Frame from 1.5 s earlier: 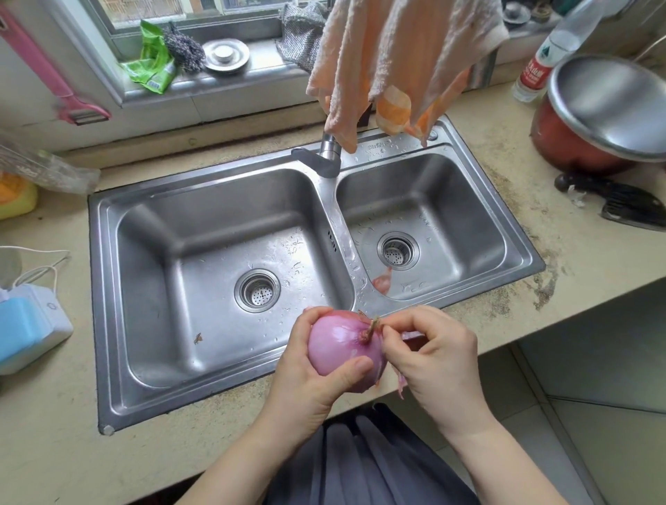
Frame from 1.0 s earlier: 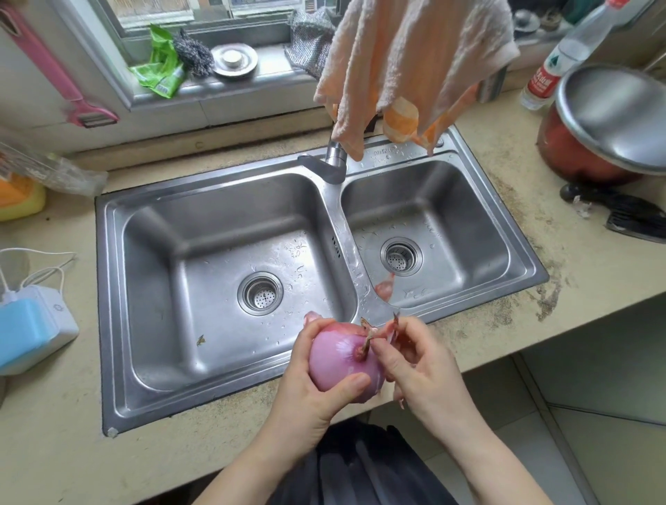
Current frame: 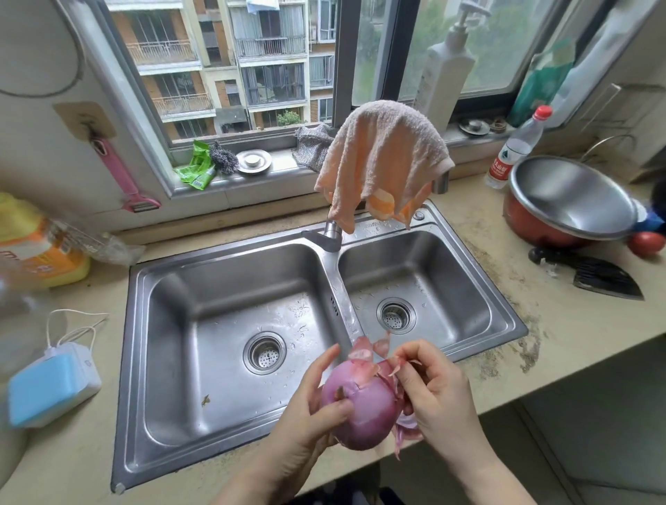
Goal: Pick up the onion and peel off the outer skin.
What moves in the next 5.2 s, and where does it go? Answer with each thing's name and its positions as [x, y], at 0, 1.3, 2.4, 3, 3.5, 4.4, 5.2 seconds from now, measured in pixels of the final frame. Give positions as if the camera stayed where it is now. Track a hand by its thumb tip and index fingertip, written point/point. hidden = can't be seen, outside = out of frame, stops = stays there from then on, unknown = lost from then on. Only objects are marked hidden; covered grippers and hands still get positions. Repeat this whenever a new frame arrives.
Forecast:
peeled red onion: [361, 403] [357, 402] [333, 397] [336, 395] [334, 392] [329, 400] [345, 414]
bunch of onion skins: [406, 427] [406, 427] [406, 427] [406, 427] [406, 427] [406, 427] [408, 405]
left hand: [369, 424]/[352, 353] [390, 420]/[367, 366] [326, 366]/[340, 365] [333, 364]/[337, 366] [332, 370]/[326, 365] [336, 379]/[318, 374] [336, 391]/[377, 389]
right hand: [393, 361]/[392, 370] [378, 383]/[373, 375] [397, 371]/[389, 370] [384, 388]/[377, 365] [352, 398]/[357, 377] [351, 395]/[360, 391] [424, 378]/[415, 374]

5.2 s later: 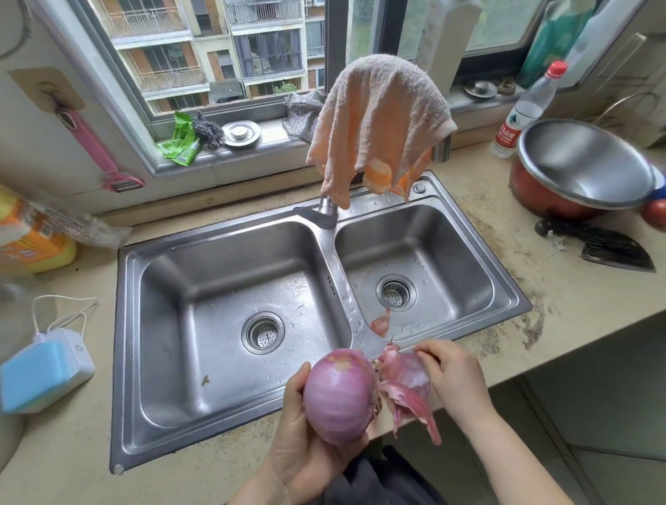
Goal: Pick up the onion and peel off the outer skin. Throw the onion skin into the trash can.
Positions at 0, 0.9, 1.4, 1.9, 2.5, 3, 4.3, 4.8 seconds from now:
peeled red onion: [340, 396] [336, 384] [315, 410] [314, 416] [304, 424] stops
bunch of onion skins: [404, 387] [370, 384] [370, 384] [370, 384] [370, 384] [430, 362] [400, 347] [366, 323]
small scrap of onion skin: [381, 325] [381, 325] [381, 325] [381, 325] [381, 325] [381, 325] [390, 342] [399, 330]
left hand: [326, 376]/[372, 372] [330, 382]/[364, 369] [341, 442]/[314, 380] [341, 453]/[304, 383] [384, 433]/[357, 355] [452, 398]/[384, 348] [404, 390]/[382, 346] [355, 331]/[363, 336]
right hand: [422, 357]/[413, 353] [362, 385]/[365, 386] [403, 367]/[394, 349] [385, 370]/[374, 351] [438, 355]/[429, 340] [430, 324]/[416, 317] [393, 341]/[391, 342] [409, 309]/[401, 309]

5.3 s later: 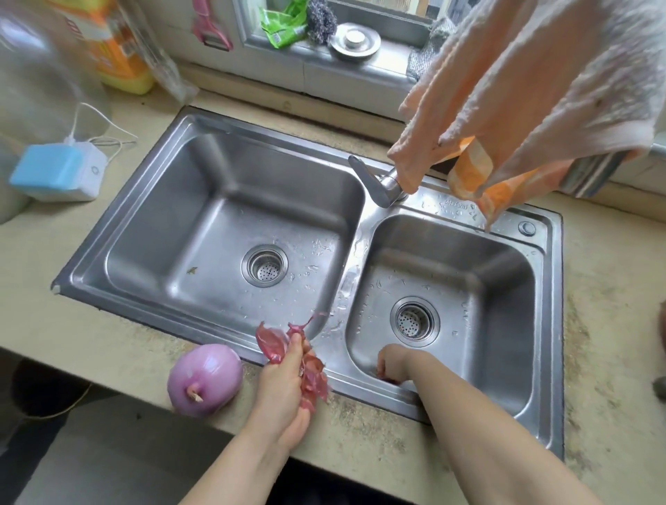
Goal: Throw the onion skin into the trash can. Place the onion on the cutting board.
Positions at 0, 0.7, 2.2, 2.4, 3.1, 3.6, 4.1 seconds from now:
peeled red onion: [205, 380] [205, 380] [205, 380] [205, 380] [205, 380] [205, 380] [199, 395]
bunch of onion skins: [297, 362] outside [59, 374] [61, 371] hidden hidden hidden
small scrap of onion skin: [383, 373] outside [71, 368] hidden hidden hidden hidden
left hand: [299, 332]/[310, 345] [224, 489]/outside [39, 357]/[66, 369] [39, 360]/[63, 362] outside/[1, 499] [4, 406]/[30, 392] [30, 355]/[44, 351]
right hand: [387, 372]/[387, 378] outside [72, 369]/[67, 364] [73, 369]/[75, 367] outside/[84, 486] [116, 438]/[211, 423] [155, 380]/[214, 386]

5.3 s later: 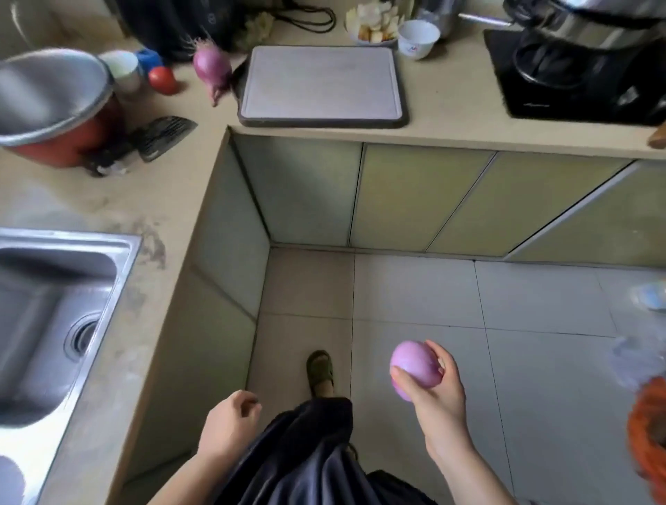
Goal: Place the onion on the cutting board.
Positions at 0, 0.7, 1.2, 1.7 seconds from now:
peeled red onion: [415, 369] [456, 190] [427, 66] [345, 59]
left hand: [254, 406]/[258, 400] [320, 239]/[320, 241] [330, 104]/[319, 88] [322, 106]/[306, 85]
right hand: [393, 369]/[424, 339] [436, 188]/[462, 164] [411, 68]/[432, 40] [335, 64]/[345, 38]

